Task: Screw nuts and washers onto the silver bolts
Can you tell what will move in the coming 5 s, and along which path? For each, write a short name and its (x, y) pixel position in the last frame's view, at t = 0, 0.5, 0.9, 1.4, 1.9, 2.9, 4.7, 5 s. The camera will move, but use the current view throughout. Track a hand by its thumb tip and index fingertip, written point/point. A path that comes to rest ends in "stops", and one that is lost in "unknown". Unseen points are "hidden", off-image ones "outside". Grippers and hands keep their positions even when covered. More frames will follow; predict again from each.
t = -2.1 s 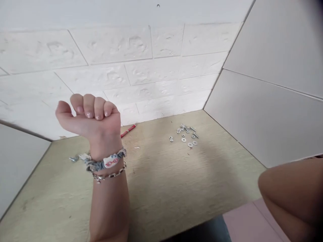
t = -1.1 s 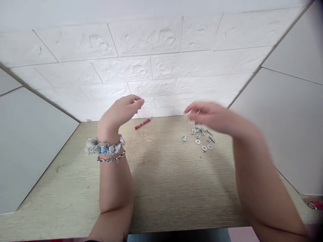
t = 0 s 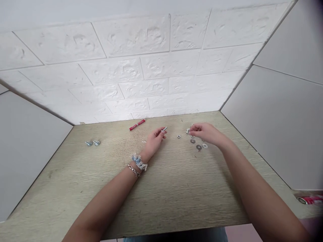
silver bolt: (165, 129) (158, 126) (160, 131) (167, 138) (168, 139) hidden (163, 139) (163, 139)
flat silver washer: (199, 147) (198, 149) (180, 144) (168, 138) (168, 139) hidden (163, 141) (162, 141)
left hand: (166, 132)/(167, 129) (159, 127)/(160, 127) (162, 130)/(163, 131) (168, 136)/(169, 136) (171, 139)/(173, 142) (172, 138)/(172, 143) (163, 131)/(164, 129) (163, 131)/(162, 127)
right hand: (189, 134)/(189, 135) (200, 151)/(201, 149) (179, 146)/(182, 146) (171, 136)/(169, 134) (171, 135)/(168, 135) (169, 139)/(167, 137) unknown

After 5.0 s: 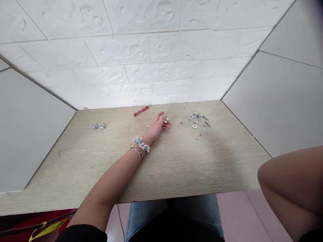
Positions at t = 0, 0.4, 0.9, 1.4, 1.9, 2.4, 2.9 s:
silver bolt: (167, 121) (167, 121) (164, 119) (167, 120) (165, 122) (162, 127) (164, 126)
silver hex nut: (182, 122) (182, 122) (182, 122) (181, 121) (168, 120) (166, 125) (167, 124)
left hand: (166, 115)/(165, 112) (166, 115)/(169, 114) (164, 115)/(170, 118) (171, 123)/(172, 120) (169, 123)/(172, 122) (163, 129)/(167, 127) (165, 129)/(168, 125)

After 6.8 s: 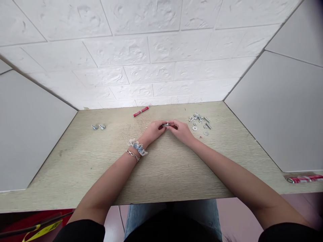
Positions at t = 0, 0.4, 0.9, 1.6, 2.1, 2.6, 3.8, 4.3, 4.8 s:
silver hex nut: (168, 124) (167, 136) (167, 146) (168, 125) stops
right hand: (168, 127)/(166, 124) (167, 127)/(171, 132) (163, 151)/(167, 146) (169, 127)/(166, 124) (169, 126)/(165, 124) (168, 123)/(173, 132) (168, 126)/(168, 128) (170, 128)/(166, 123) (169, 125)/(170, 126)

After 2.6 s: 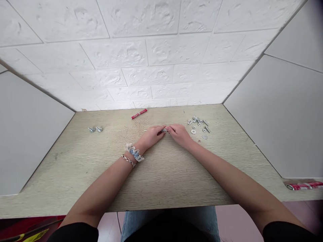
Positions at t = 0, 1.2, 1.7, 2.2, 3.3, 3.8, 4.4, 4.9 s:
right hand: (166, 126)/(171, 135) (167, 129)/(166, 131) (168, 131)/(165, 126) (168, 129)/(168, 129) (168, 127)/(169, 132) (166, 130)/(164, 128) (168, 127)/(167, 130) (167, 130)/(165, 127)

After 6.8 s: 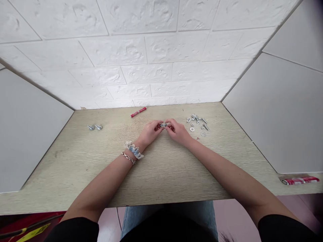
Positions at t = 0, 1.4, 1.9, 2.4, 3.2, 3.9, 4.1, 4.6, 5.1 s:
right hand: (166, 128)/(164, 124) (166, 126)/(165, 128) (167, 126)/(166, 126) (166, 126)/(167, 129) (166, 128)/(165, 125) (166, 126)/(168, 131) (166, 127)/(168, 128) (166, 127)/(169, 129) (166, 128)/(166, 127)

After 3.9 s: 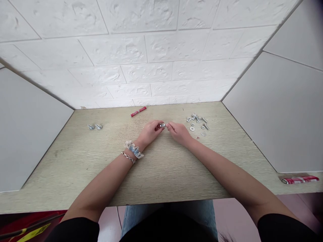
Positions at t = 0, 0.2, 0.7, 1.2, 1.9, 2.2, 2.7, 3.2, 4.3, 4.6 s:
right hand: (167, 125)/(168, 130) (166, 126)/(168, 127) (166, 126)/(169, 128) (166, 127)/(166, 126) (166, 126)/(167, 131) (165, 128)/(165, 125) (165, 129)/(163, 126) (165, 129)/(163, 125) (165, 127)/(165, 127) (165, 127)/(164, 128)

